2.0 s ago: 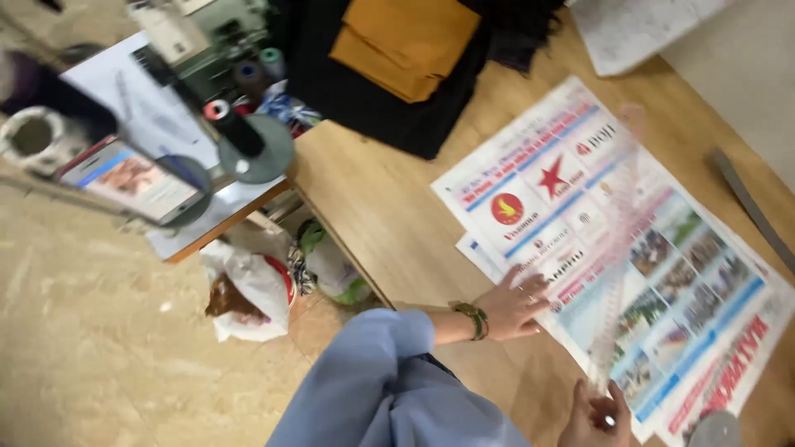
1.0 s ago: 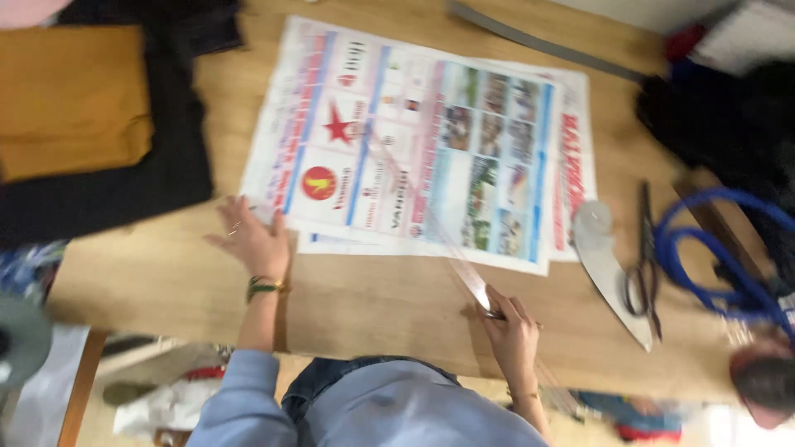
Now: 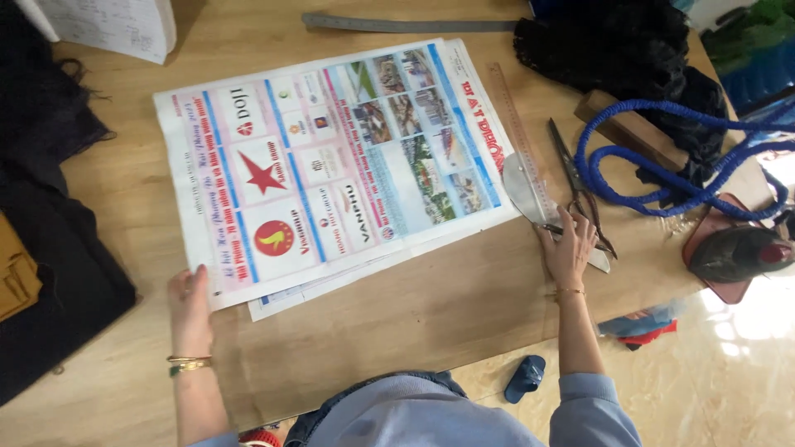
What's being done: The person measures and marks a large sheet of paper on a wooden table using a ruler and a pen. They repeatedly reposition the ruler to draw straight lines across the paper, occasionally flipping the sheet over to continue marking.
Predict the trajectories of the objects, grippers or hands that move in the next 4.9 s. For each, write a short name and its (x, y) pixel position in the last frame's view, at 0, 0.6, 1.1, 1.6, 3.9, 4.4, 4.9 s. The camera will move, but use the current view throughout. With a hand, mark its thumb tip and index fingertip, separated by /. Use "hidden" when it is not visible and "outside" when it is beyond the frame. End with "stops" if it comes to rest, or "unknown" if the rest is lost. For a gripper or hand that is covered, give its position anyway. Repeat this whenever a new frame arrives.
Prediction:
printed newspaper sheets: (338, 168) (355, 173) (314, 181) (315, 175) (332, 169) stops
long clear plastic ruler: (532, 180) (507, 193) (563, 193) (563, 193) hidden hidden (313, 236)
black pen: (562, 233) (554, 214) (543, 218) (538, 215) hidden hidden hidden
left hand: (200, 269)/(194, 273) (266, 285)/(269, 273) (213, 289)/(190, 299) (206, 294)/(196, 316) (276, 283)/(265, 267) (291, 275)/(283, 261) (314, 257)/(293, 231)
right hand: (539, 226)/(559, 207) (547, 214)/(557, 196) (526, 219)/(532, 201) (532, 219)/(536, 193) unknown

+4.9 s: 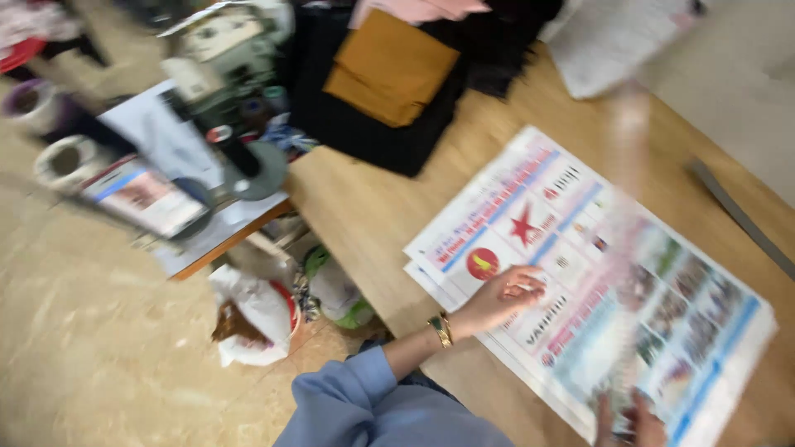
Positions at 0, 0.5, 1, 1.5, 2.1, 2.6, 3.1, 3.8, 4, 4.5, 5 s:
long clear plastic ruler: (624, 292) outside outside outside outside outside outside (753, 366) (616, 273) (581, 254) (551, 200)
black pen: hidden outside outside outside outside outside outside (568, 365) (566, 292) (553, 259) (539, 245)
left hand: (536, 299)/(542, 272) (618, 407)/(623, 416) outside/(696, 432) outside/(661, 439) outside outside outside/(649, 446) outside/(671, 416) (655, 441)/(667, 410) outside/(640, 435) outside/(632, 438)
right hand: (602, 398)/(634, 392) outside outside outside outside outside outside (593, 407)/(613, 373) (555, 285)/(564, 255) (530, 250)/(538, 220) (521, 222)/(535, 195)

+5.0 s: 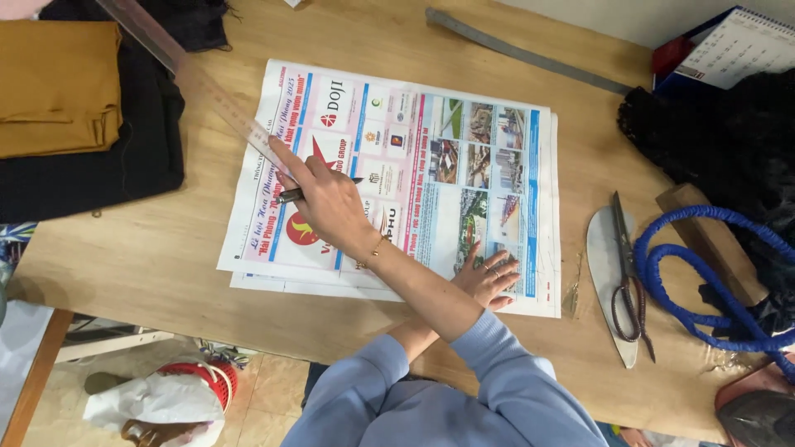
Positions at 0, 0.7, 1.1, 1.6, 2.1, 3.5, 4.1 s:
long clear plastic ruler: (267, 147) (314, 189) (468, 271) (559, 434) (552, 403) (523, 358) (521, 356)
black pen: (318, 189) (343, 200) (475, 332) outside (556, 440) (534, 388) (521, 394)
left hand: (508, 301)/(518, 276) (509, 299)/(518, 277) (511, 310)/(517, 277) (522, 307)/(533, 287) (520, 298)/(533, 284) (520, 258)/(522, 221) (523, 258)/(523, 222)
right hand: (283, 179)/(275, 143) (317, 207)/(307, 179) (468, 315)/(479, 284) (546, 443)/(571, 432) (543, 415)/(565, 399) (503, 363)/(528, 348) (503, 372)/(526, 357)

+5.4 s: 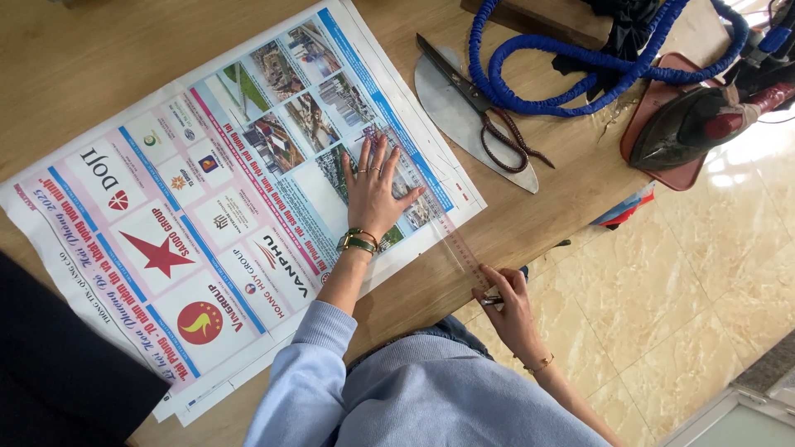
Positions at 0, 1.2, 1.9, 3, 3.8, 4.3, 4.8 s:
long clear plastic ruler: (475, 271) (471, 266) (471, 265) (472, 267) (456, 255) (456, 255) (454, 248)
black pen: (497, 299) (495, 294) (496, 293) (505, 288) (426, 131) stops
right hand: (473, 294)/(483, 268) (479, 296)/(483, 265) (477, 291)/(482, 263) (484, 291)/(485, 258) (404, 118)/(408, 126) stops

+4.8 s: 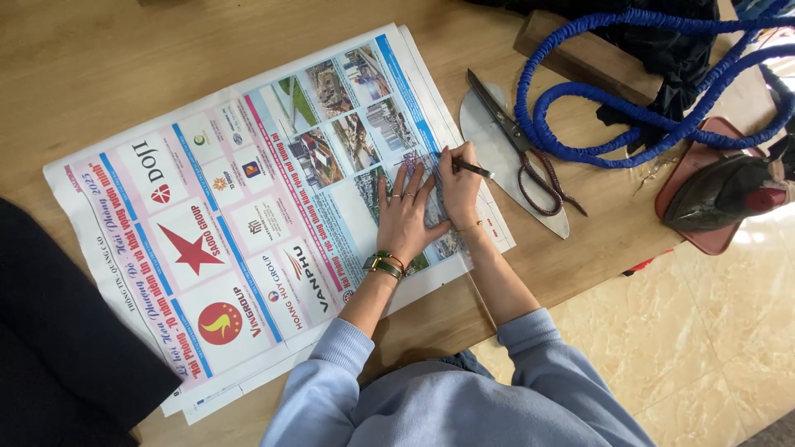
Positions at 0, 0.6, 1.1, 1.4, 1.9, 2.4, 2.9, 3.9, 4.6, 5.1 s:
long clear plastic ruler: (481, 283) (491, 298) (421, 331) (397, 351) (389, 363) (387, 367) (391, 369) (381, 366) (371, 349) (372, 349)
black pen: (466, 165) (555, 353) (477, 410) (446, 417) (435, 439) (425, 422) (430, 422) (406, 370) (356, 225) (412, 246)
left hand: (451, 222)/(433, 177) (455, 216)/(435, 170) (388, 245)/(363, 204) (321, 285)/(301, 249) (339, 273)/(330, 232) (338, 277)/(335, 248) (335, 278)/(337, 258) (332, 274)/(334, 258) stops
right hand: (446, 147)/(448, 159) (539, 331)/(546, 332) (460, 378)/(470, 391) (428, 388)/(438, 400) (419, 409)/(429, 424) (410, 391)/(420, 403) (417, 393)/(427, 403) (389, 332)/(381, 316) (332, 210)/(337, 219) (395, 223)/(395, 224)

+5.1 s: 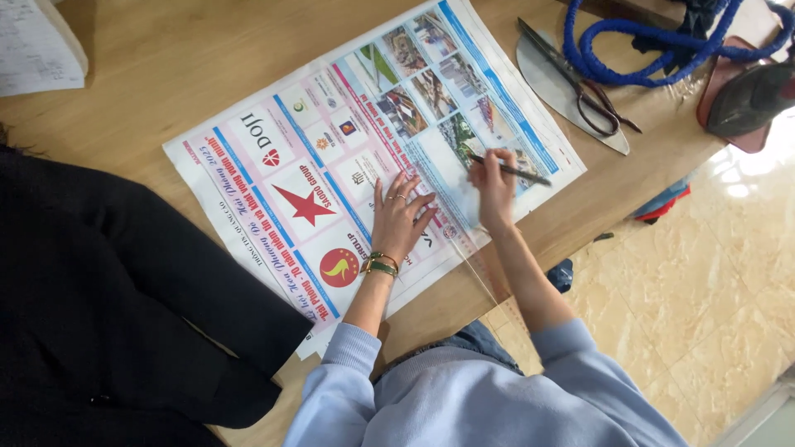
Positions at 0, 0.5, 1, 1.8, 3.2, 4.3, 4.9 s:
long clear plastic ruler: (484, 273) (498, 291) (496, 286) (562, 186) (402, 198) (399, 195) (397, 194)
black pen: (512, 171) (557, 327) (531, 339) (536, 224) (547, 118) stops
left hand: (438, 208)/(433, 197) (436, 207)/(433, 199) (436, 210)/(433, 193) (487, 221)/(472, 199) (467, 198)/(432, 177) stops
right hand: (493, 153)/(493, 154) (533, 304)/(534, 296) (503, 331)/(521, 322) (509, 209)/(513, 209) (520, 117)/(527, 106) stops

